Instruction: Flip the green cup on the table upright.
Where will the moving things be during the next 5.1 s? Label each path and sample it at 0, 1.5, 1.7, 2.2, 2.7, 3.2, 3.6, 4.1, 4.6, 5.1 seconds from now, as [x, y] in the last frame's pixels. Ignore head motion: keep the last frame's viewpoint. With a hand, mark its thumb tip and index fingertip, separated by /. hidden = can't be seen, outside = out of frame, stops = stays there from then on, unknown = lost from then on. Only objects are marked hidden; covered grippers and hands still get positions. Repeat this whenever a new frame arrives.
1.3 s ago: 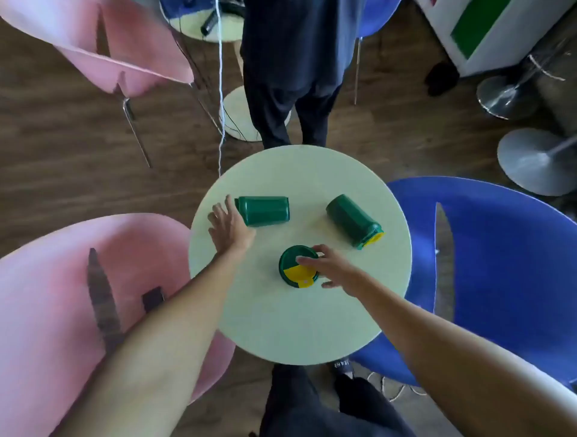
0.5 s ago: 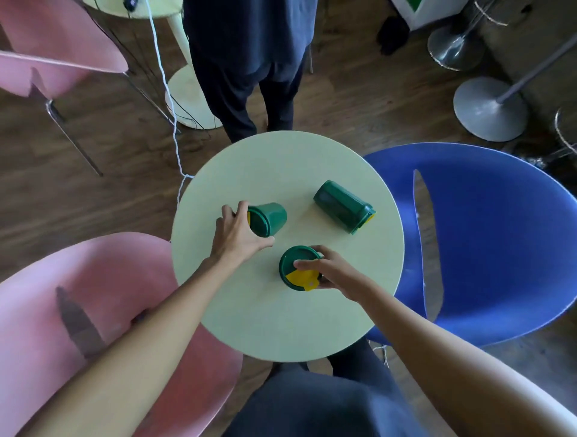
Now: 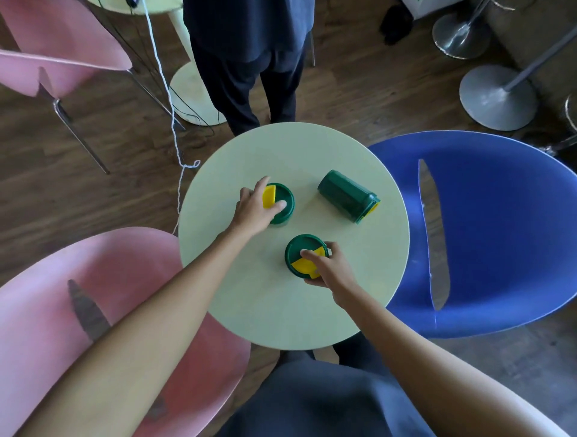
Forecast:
green cup with yellow lid flap: [277, 204] [281, 223] [281, 223] [281, 222] [281, 222] [277, 224] [276, 226] [277, 228] [289, 222] hidden
green cup with yellow lid flap: [348, 196] [348, 196] [344, 193] [334, 187] [318, 195] [314, 204] [311, 207] [311, 207] [323, 199] hidden
left hand: [285, 203]/[266, 178] [280, 229]/[277, 207] [280, 229]/[279, 207] [280, 227]/[279, 204] [278, 227]/[273, 205] [275, 229]/[271, 205] [274, 231]/[272, 207] [276, 227]/[275, 205] [397, 188]/[399, 185] outside
right hand: [301, 251]/[316, 244] [336, 219]/[348, 216] [347, 213]/[365, 190] [338, 211]/[348, 171] [313, 203]/[310, 169] [317, 204]/[311, 178] [314, 209]/[304, 182] [313, 209]/[301, 183] [441, 191]/[434, 179] outside

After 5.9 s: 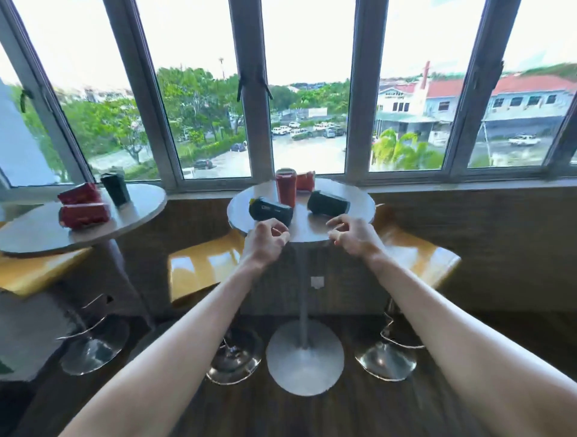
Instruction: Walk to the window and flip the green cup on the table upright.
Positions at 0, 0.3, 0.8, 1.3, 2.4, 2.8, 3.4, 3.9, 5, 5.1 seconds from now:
dark green cup with yellow lid flap: [271, 212] [271, 212] [273, 216] [279, 200] [283, 206] [283, 205] [284, 202] [284, 201] [284, 208] [284, 208]
dark green cup with yellow lid flap: [328, 205] [328, 205] [326, 204] [325, 203] [310, 193] [310, 194] [305, 188] [306, 190] [305, 184] [305, 184]
left hand: [286, 235]/[288, 235] [271, 207]/[265, 204] [275, 190]/[251, 210] [287, 195]/[269, 184] [290, 215]/[279, 200] [290, 215]/[279, 202] [293, 209]/[279, 198] [294, 207]/[278, 197] [287, 176]/[286, 172] [287, 177]/[287, 173]
right hand: [331, 233]/[327, 228] [316, 205]/[315, 199] [316, 211]/[324, 195] [316, 213]/[325, 199] [303, 207]/[317, 194] [309, 208]/[318, 192] [301, 204]/[310, 189] [308, 210]/[311, 192] [302, 179]/[308, 175] [303, 183]/[307, 177]

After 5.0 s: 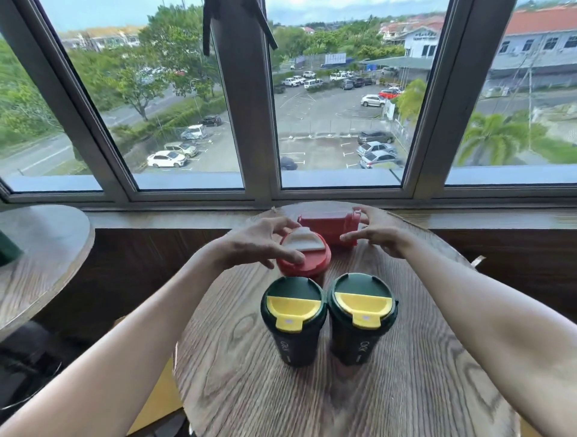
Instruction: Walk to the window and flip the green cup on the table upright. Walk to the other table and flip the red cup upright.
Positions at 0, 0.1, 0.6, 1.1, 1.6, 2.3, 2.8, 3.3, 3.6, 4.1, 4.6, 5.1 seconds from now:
red cup with white lid flap: [330, 229] [331, 228] [349, 245] [360, 253] [357, 249] [355, 253] [357, 254] [357, 254] hidden hidden hidden hidden
left hand: [304, 258]/[301, 231] [304, 256]/[304, 232] [299, 253]/[306, 231] [293, 251]/[302, 230] [294, 252]/[302, 231] [295, 252]/[302, 229] [279, 219]/[277, 215] [21, 256]/[27, 265] outside outside outside outside
right hand: [337, 240]/[346, 216] [338, 244]/[343, 224] [326, 237]/[349, 209] [323, 250]/[350, 225] [350, 246]/[343, 232] [346, 251]/[343, 237] [337, 204]/[339, 188] [68, 228]/[66, 221] outside outside outside outside

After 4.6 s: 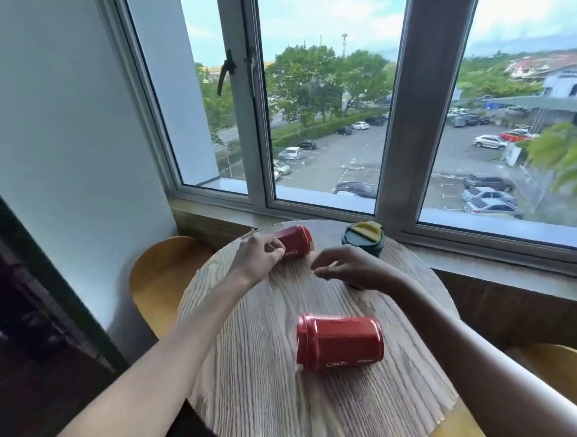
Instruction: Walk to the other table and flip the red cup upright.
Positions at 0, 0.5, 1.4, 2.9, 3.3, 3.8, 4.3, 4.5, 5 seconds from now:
red cup with white lid flap: [339, 342] [325, 340] [317, 283] [325, 281] [325, 280] [327, 281] [327, 282] [320, 280] [321, 281]
red cup with white lid flap: [292, 242] [289, 241] [289, 242] [281, 265] [279, 269] stops
left hand: [281, 252]/[283, 254] [289, 250]/[283, 223] [286, 253]/[287, 230] [273, 292]/[280, 263] [271, 297]/[279, 266] [272, 299]/[279, 269] [274, 299]/[280, 268] [275, 299]/[280, 268] [280, 297]/[280, 265]
right hand: [316, 274]/[313, 271] [312, 344]/[307, 301] [301, 306]/[321, 270] [298, 303]/[324, 274] [297, 304]/[320, 280] [297, 303]/[324, 282] [297, 303]/[325, 281] [299, 287]/[326, 269] [353, 237]/[367, 228]

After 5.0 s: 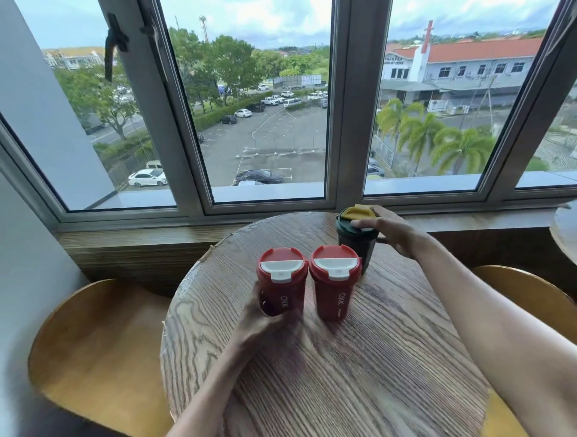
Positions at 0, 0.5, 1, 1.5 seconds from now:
dark green cup with yellow lid flap: [357, 235] [332, 224] [309, 233] [306, 235]
right hand: [351, 226]/[354, 212] [328, 209]/[327, 205] [304, 229]/[308, 229] [301, 233]/[300, 230]

